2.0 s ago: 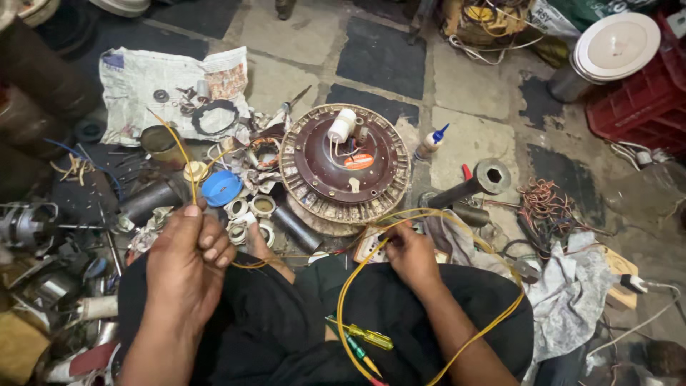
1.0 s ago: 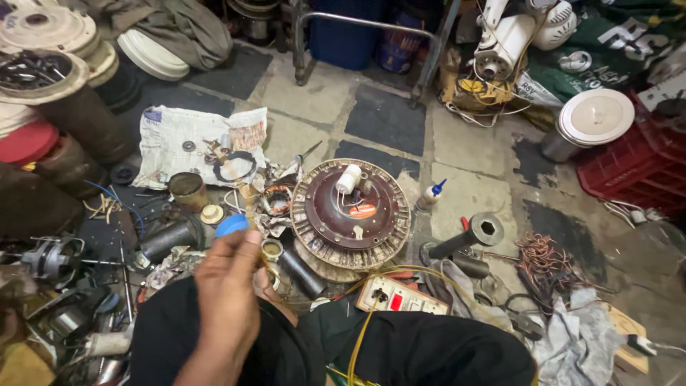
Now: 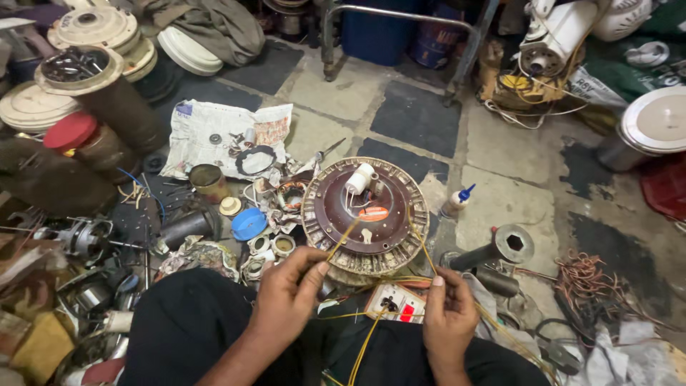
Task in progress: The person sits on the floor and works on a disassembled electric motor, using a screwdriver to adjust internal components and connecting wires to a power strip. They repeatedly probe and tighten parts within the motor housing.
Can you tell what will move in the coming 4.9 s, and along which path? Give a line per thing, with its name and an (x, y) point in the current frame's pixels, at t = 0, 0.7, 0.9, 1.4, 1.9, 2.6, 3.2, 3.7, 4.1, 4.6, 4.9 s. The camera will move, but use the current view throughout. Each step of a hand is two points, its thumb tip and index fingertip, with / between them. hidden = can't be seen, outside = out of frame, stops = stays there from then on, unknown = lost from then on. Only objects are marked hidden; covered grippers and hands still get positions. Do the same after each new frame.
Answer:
yellow electrical wire: (413, 281) (410, 280) (413, 277) (415, 273) (405, 294) (416, 255) (412, 250) (422, 254) (429, 255) stops
left hand: (322, 268)/(325, 263) (327, 260)/(325, 255) (329, 270)/(329, 262) (279, 234)/(281, 218) (290, 236)/(290, 217) (290, 231)/(287, 218) (289, 229)/(288, 216) (302, 159)/(302, 151) (331, 143)/(330, 137) stops
right hand: (438, 281)/(437, 271) (422, 278)/(423, 270) (438, 278)/(438, 269) (434, 271)/(436, 261) (439, 235)/(441, 223) (443, 223)/(444, 212) (432, 182)/(432, 172) (456, 198)/(456, 188) (457, 197)/(456, 185) (451, 192)/(446, 180) (459, 191)/(455, 180)

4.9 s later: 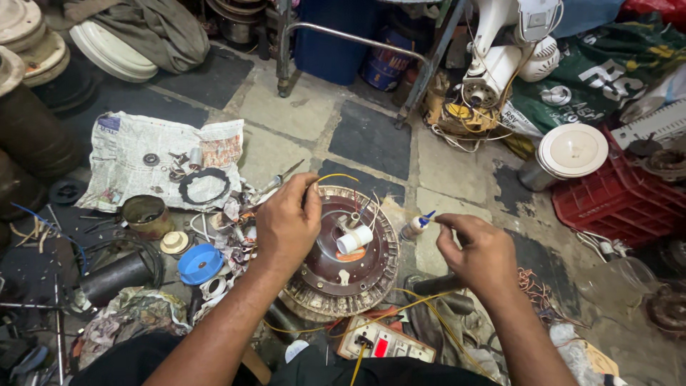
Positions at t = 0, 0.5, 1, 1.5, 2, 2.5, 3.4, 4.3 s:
yellow electrical wire: (423, 299) (427, 299) (437, 313) (516, 373) (482, 353) (470, 338) (446, 327) (446, 327)
yellow-handled screwdriver: hidden hidden hidden hidden outside outside outside (421, 304)
left hand: (314, 187)/(313, 176) (313, 190)/(312, 181) (288, 193)/(288, 182) (319, 299)/(325, 292) (235, 302)/(237, 293) (235, 294)/(232, 293) (319, 306)/(318, 272) (325, 228)/(318, 198)
right hand: (443, 229)/(439, 218) (446, 230)/(443, 218) (525, 248)/(525, 237) (337, 354)/(345, 333) (371, 357)/(375, 335) (382, 337)/(386, 324) outside (407, 300)/(404, 287)

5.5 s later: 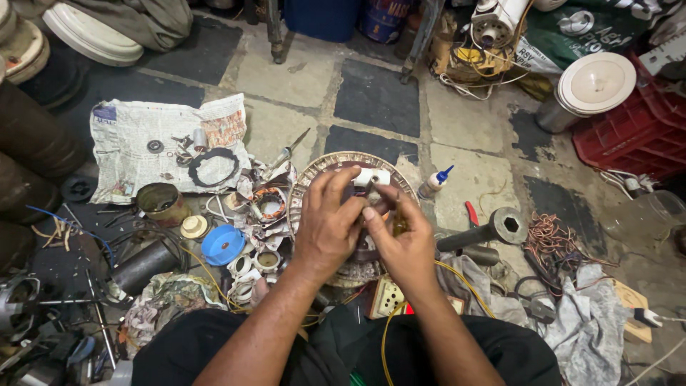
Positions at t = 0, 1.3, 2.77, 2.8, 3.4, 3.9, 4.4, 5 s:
white cylindrical capacitor: (372, 177) (366, 180) (359, 182) stops
left hand: (364, 213)/(362, 203) (365, 216)/(367, 207) (354, 217)/(349, 209) (354, 217)/(348, 209) (352, 218)/(354, 211) stops
right hand: (369, 213)/(376, 193) (385, 215)/(381, 216) (384, 200)/(382, 207) (384, 200)/(382, 207) (377, 216)/(374, 219) (373, 225)/(376, 218) (382, 225)/(381, 217) (376, 221)/(377, 216)

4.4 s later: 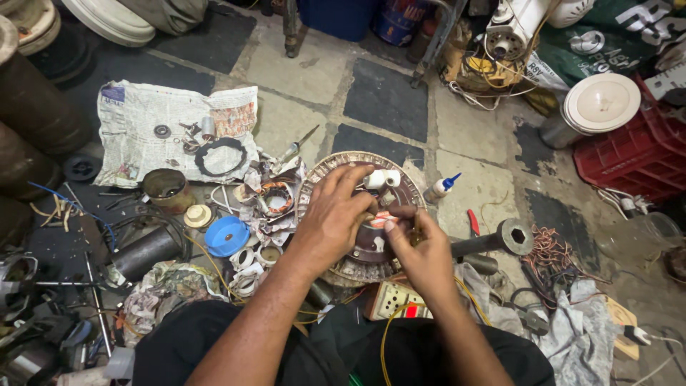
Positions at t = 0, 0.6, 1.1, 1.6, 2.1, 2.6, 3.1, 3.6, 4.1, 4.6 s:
yellow-handled screwdriver: (413, 231) (417, 225) (421, 221) (416, 218) (412, 219) (412, 220) (393, 238) (406, 243) (408, 237) (406, 206)
left hand: (365, 214)/(368, 208) (366, 212)/(367, 204) (356, 207)/(355, 200) (357, 208)/(356, 201) (361, 209)/(365, 198) (365, 211)/(365, 202) (370, 211)/(368, 202) (371, 207)/(372, 198) stops
right hand: (391, 225)/(389, 217) (385, 221)/(387, 216) (393, 212)/(400, 201) (394, 207)/(391, 206) (395, 205)/(391, 205) (398, 225)/(406, 204) (391, 253)/(394, 232) (397, 246)/(401, 226) (402, 242)/(406, 223) (390, 210)/(392, 200)

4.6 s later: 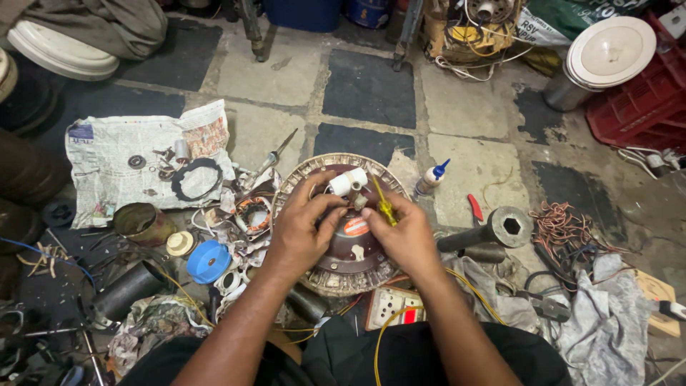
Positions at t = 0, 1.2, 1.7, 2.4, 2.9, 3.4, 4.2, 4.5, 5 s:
yellow-handled screwdriver: (385, 206) (371, 232) (364, 238) (391, 214) (391, 214) (391, 215) (388, 236) (386, 253) (388, 250)
left hand: (343, 212)/(341, 201) (337, 221)/(336, 214) (338, 222)/(337, 216) (336, 219)/(330, 211) (338, 218)/(332, 211) (340, 219)/(331, 214) (341, 214)/(335, 207) (342, 212)/(338, 205) (344, 209)/(341, 202)
right hand: (368, 213)/(370, 201) (357, 224)/(360, 228) (357, 236)/(358, 223) (365, 215)/(371, 206) (365, 214)/(370, 206) (365, 214)/(371, 208) (392, 250)/(393, 228) (379, 253)/(381, 231) (378, 250)/(380, 228)

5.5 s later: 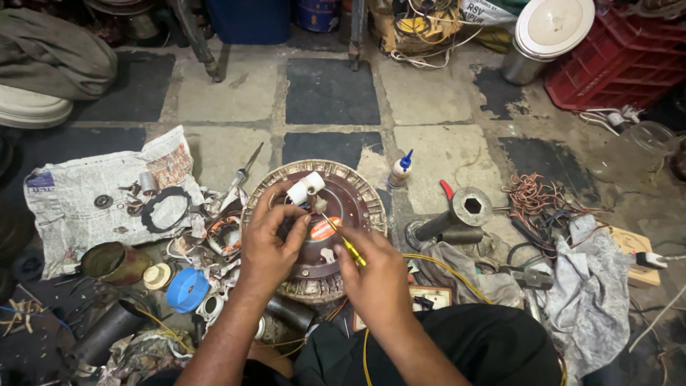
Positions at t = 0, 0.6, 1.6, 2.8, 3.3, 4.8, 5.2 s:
yellow-handled screwdriver: (349, 248) (341, 233) (346, 232) (340, 228) (339, 229) (332, 222) (350, 224)
white cylindrical capacitor: (305, 188) (304, 188) (296, 194) (295, 194) (294, 195) (287, 197) (289, 197)
left hand: (307, 219)/(303, 212) (307, 220)/(301, 214) (309, 225)/(301, 216) (306, 225)/(299, 214) (305, 225)/(300, 217) (299, 234)/(292, 220) (306, 233)/(304, 220)
right hand: (344, 248)/(344, 231) (346, 239)/(348, 232) (355, 233)/(350, 228) (351, 233)/(350, 236) (347, 236)/(348, 234) (321, 224)/(323, 213) (329, 227)/(331, 215)

